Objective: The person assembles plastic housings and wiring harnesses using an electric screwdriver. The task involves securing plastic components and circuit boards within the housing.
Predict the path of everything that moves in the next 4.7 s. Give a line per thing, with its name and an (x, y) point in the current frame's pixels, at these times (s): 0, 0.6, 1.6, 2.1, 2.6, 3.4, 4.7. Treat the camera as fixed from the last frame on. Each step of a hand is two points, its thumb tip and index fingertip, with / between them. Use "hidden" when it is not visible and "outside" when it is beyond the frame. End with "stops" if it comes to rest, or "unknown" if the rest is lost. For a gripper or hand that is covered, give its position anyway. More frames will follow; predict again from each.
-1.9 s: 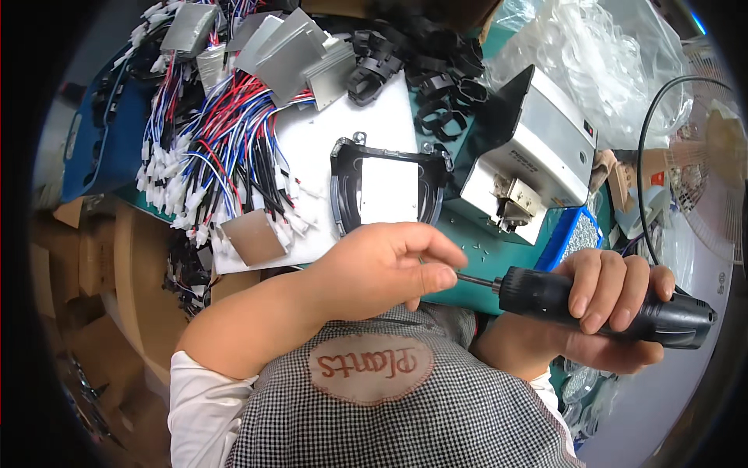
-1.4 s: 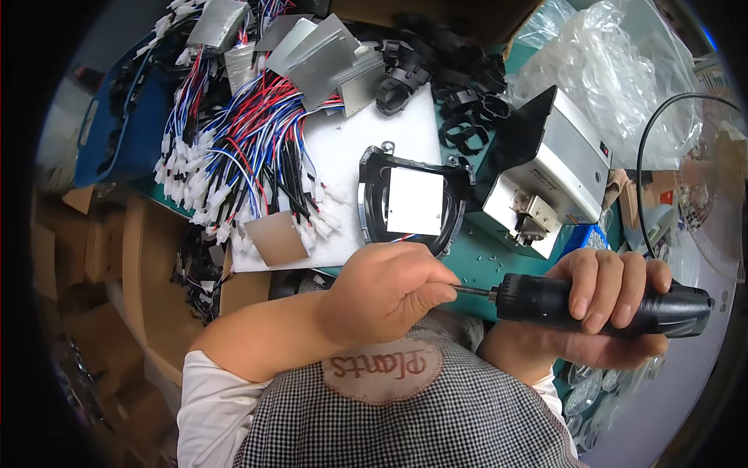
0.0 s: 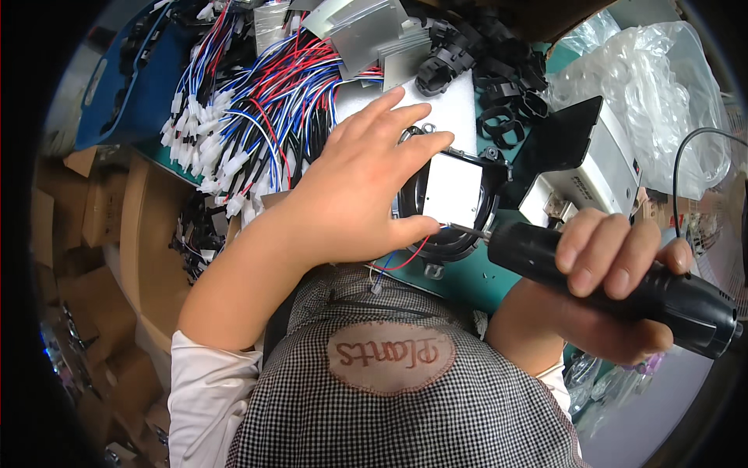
black electric screwdriver: (610, 284) (580, 230) (557, 214) (639, 295) (616, 260) (621, 240) (635, 242)
black plastic housing with wired circuit board: (451, 197) (453, 194) (449, 185) (167, 153) (199, 260) hidden hidden
left hand: (422, 209)/(443, 141) (422, 219)/(439, 150) (433, 224)/(439, 155) (172, 216)/(141, 164) (172, 260)/(180, 260) outside (426, 234)/(435, 219)
right hand: (653, 373)/(686, 252) (580, 304)/(610, 174) (521, 236)/(558, 141) (684, 369)/(708, 274) (669, 300)/(664, 220) (600, 262)/(605, 209) (667, 265)/(655, 210)

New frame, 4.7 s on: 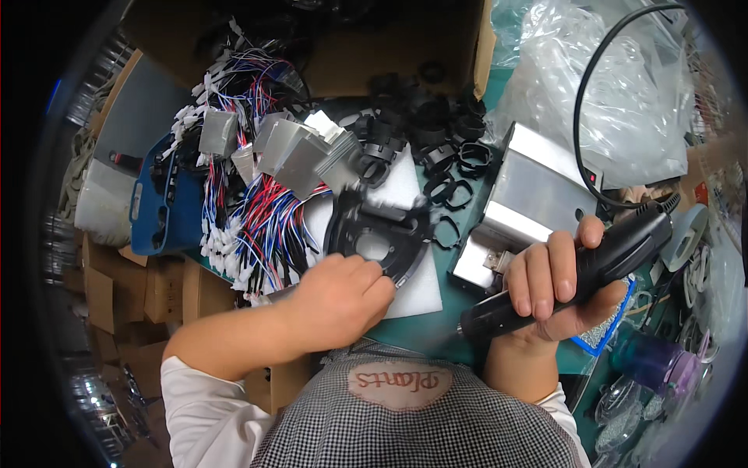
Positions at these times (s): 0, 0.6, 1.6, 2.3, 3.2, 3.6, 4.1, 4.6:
black electric screwdriver: (567, 278) (610, 351) (598, 305) (554, 310) (573, 304) (550, 304) (535, 296) (545, 301)
black plastic housing: (376, 240) (372, 261) stops
clear plastic lens: hidden hidden (458, 157) (375, 262) stops
black plastic retaining ring: hidden hidden hidden hidden (358, 157) (369, 262) (373, 259) (365, 264)
left hand: (379, 306)/(377, 295) (543, 118)/(553, 107) (449, 146)/(445, 130) (364, 260)/(362, 256) (343, 178)/(344, 168) (349, 278)/(351, 270) (354, 278)/(357, 271) (320, 232)/(326, 200)
right hand: (629, 291)/(591, 229) (562, 390)/(611, 322) (612, 344)/(609, 262) (590, 362)/(601, 257) (587, 346)/(593, 252) (591, 350)/(591, 254) (585, 347)/(581, 248) (578, 332)/(582, 243)

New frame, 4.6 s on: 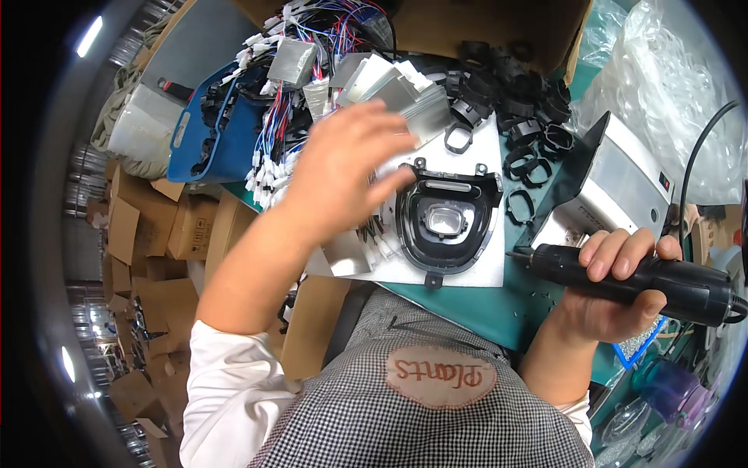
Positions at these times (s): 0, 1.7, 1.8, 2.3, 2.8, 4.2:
black electric screwdriver: (631, 282) (666, 353) (663, 352) (655, 305) (597, 299) (539, 237)
square circuit board with wires: hidden hidden (186, 110) (276, 173) (433, 214) (453, 214)
right hand: (658, 316)/(667, 233) (665, 403)/(712, 320) (662, 397)/(708, 317) (648, 321)/(682, 256) (631, 384)/(657, 245) (480, 247)/(533, 165)

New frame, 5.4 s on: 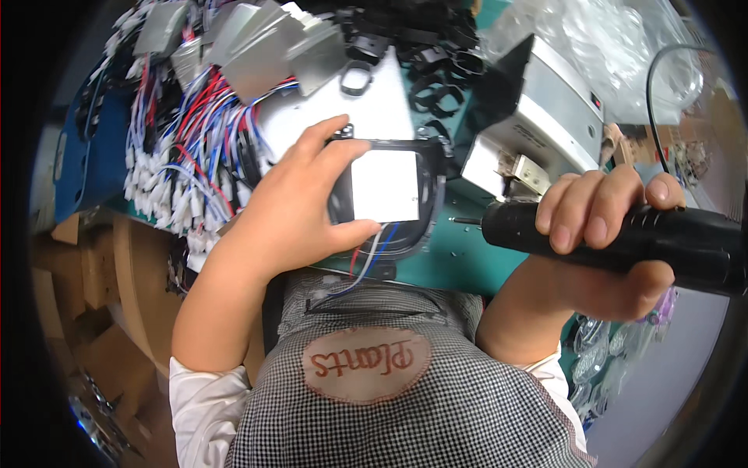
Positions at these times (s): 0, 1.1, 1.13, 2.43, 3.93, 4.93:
black electric screwdriver: (614, 239) (452, 250) (452, 246) (599, 205) (545, 223) (616, 204)
black plastic housing: (392, 194) (377, 182) (375, 183) (191, 306) hidden hidden
square circuit board with wires: (386, 186) (380, 172) (378, 173) hidden hidden hidden
left hand: (361, 223)/(363, 145) (371, 221)/(369, 149) (372, 221)/(370, 149) (181, 312)/(194, 313) outside (304, 174)/(305, 143)
right hand: (660, 306)/(666, 176) (352, 334)/(350, 199) (353, 335)/(344, 206) (673, 245)/(645, 148) (483, 255)/(510, 174) (635, 249)/(613, 172)

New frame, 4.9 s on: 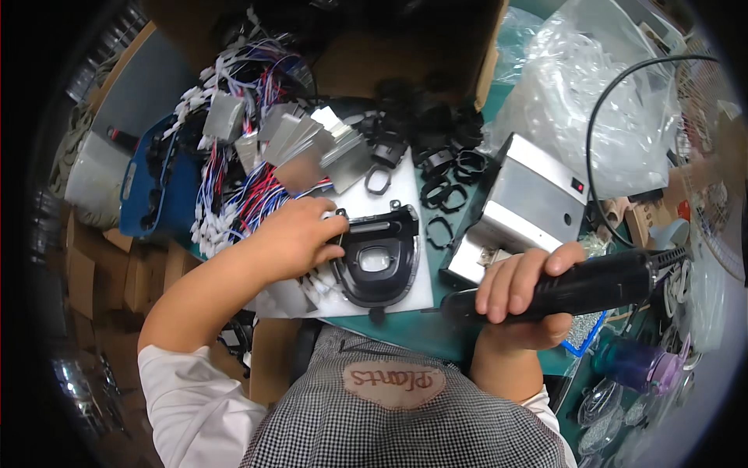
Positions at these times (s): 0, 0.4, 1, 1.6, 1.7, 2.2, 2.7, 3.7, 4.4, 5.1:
black electric screwdriver: (552, 292) (564, 313) (590, 298) (574, 294) (568, 296) (540, 295) (533, 294) (536, 290) (525, 290) (535, 290)
clear plastic lens: hidden hidden hidden (483, 95) (445, 142) (376, 263) stops
black plastic retaining ring: (378, 179) (378, 179) (378, 179) (378, 179) (378, 179) (378, 179) (378, 179) (382, 228) (379, 258) (373, 259)
left hand: (334, 255)/(336, 233) (483, 141)/(500, 123) (546, 81)/(547, 68) (500, 98)/(500, 87) (454, 138)/(444, 132) (367, 260)/(359, 257) (374, 285)/(379, 263) (361, 249)/(361, 239) (359, 275)/(361, 266) (280, 173)/(321, 136)
right hand: (564, 331)/(557, 263) (523, 359)/(550, 287) (564, 336)/(567, 270) (570, 328)/(566, 260) (576, 328)/(568, 259) (563, 331)/(562, 251) (556, 336)/(559, 249) (547, 328)/(550, 247) (547, 328)/(550, 243) (543, 317)/(551, 244)

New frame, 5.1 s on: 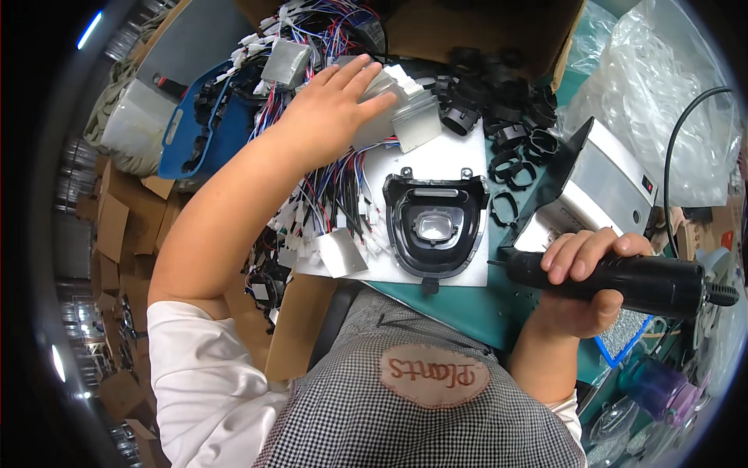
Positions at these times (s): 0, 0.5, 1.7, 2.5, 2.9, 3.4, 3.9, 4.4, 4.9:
black electric screwdriver: (608, 280) (604, 279) (640, 348) (605, 308) (563, 252) (524, 233) (547, 244) (651, 331) (634, 311)
black plastic housing: (435, 225) (435, 225) (435, 225) (435, 225) (435, 225) (443, 227) (447, 228) (450, 241) (450, 241)
square circuit board with wires: hidden (350, 121) hidden (419, 216) (437, 217) (442, 219) (446, 220) (446, 230) (446, 230)
left hand: (342, 123)/(392, 90) (329, 145)/(346, 92) unknown
right hand: (614, 309)/(626, 235) (620, 303)/(630, 232) (631, 384)/(680, 314) (636, 377)/(663, 254) (598, 304)/(598, 188) (506, 254)/(536, 161) (504, 239)/(548, 178) (679, 371)/(700, 293) (655, 337)/(666, 263)

